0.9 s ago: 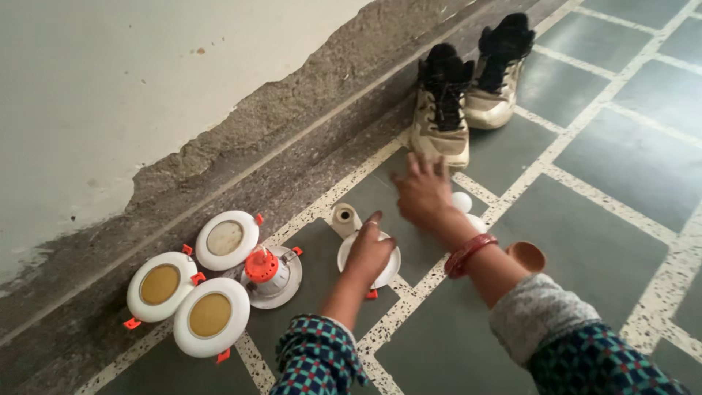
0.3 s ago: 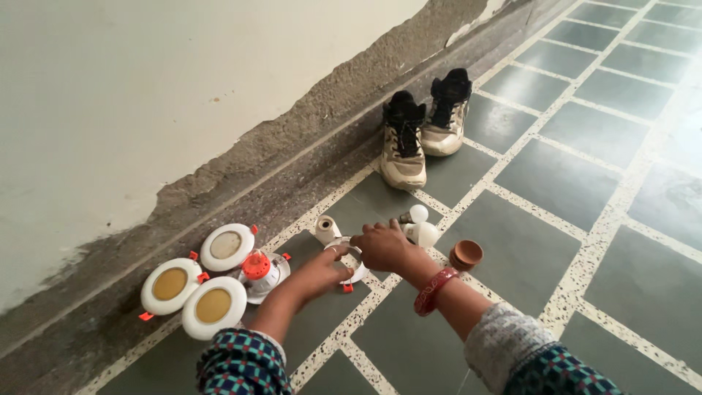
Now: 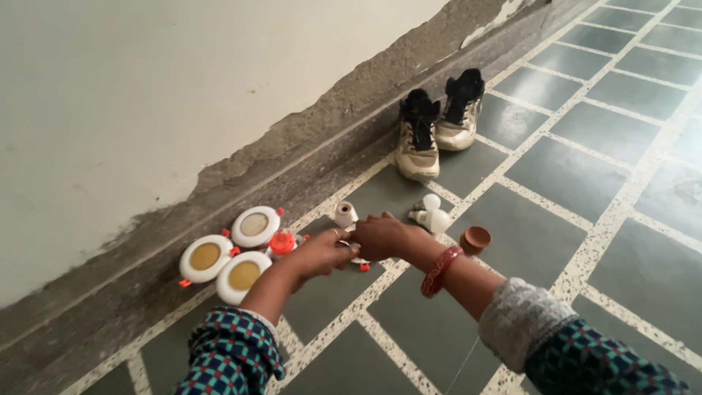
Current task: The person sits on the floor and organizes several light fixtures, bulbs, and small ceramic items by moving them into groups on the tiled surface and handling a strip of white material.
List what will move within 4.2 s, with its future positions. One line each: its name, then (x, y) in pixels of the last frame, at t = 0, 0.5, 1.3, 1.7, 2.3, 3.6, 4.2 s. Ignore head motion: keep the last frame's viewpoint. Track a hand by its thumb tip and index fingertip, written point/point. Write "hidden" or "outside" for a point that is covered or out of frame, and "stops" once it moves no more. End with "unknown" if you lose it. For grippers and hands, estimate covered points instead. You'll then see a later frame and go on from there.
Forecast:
left hand: (356, 252)/(352, 241) (215, 345)/(225, 320) outside outside outside outside outside
right hand: (358, 255)/(351, 244) (261, 319)/(239, 311) outside outside outside outside outside

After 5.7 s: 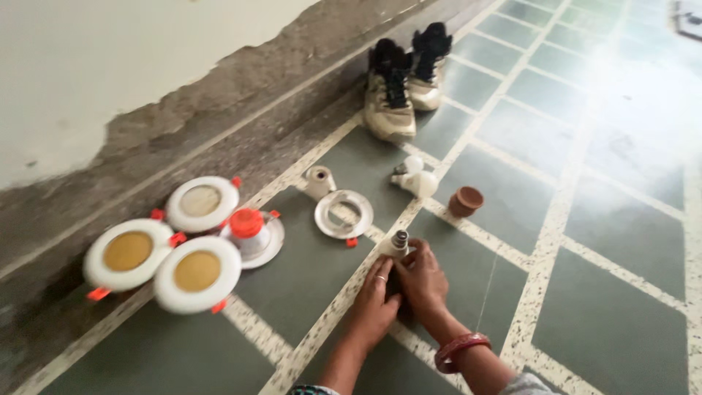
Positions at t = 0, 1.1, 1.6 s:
white LED bulb with metal base: (397, 246) (416, 195) (416, 195)
left hand: (396, 297)/(387, 259) (413, 258)/(412, 221) (392, 304)/(384, 280)
right hand: (396, 260)/(412, 246) (418, 233)/(417, 216) (399, 292)/(390, 256)

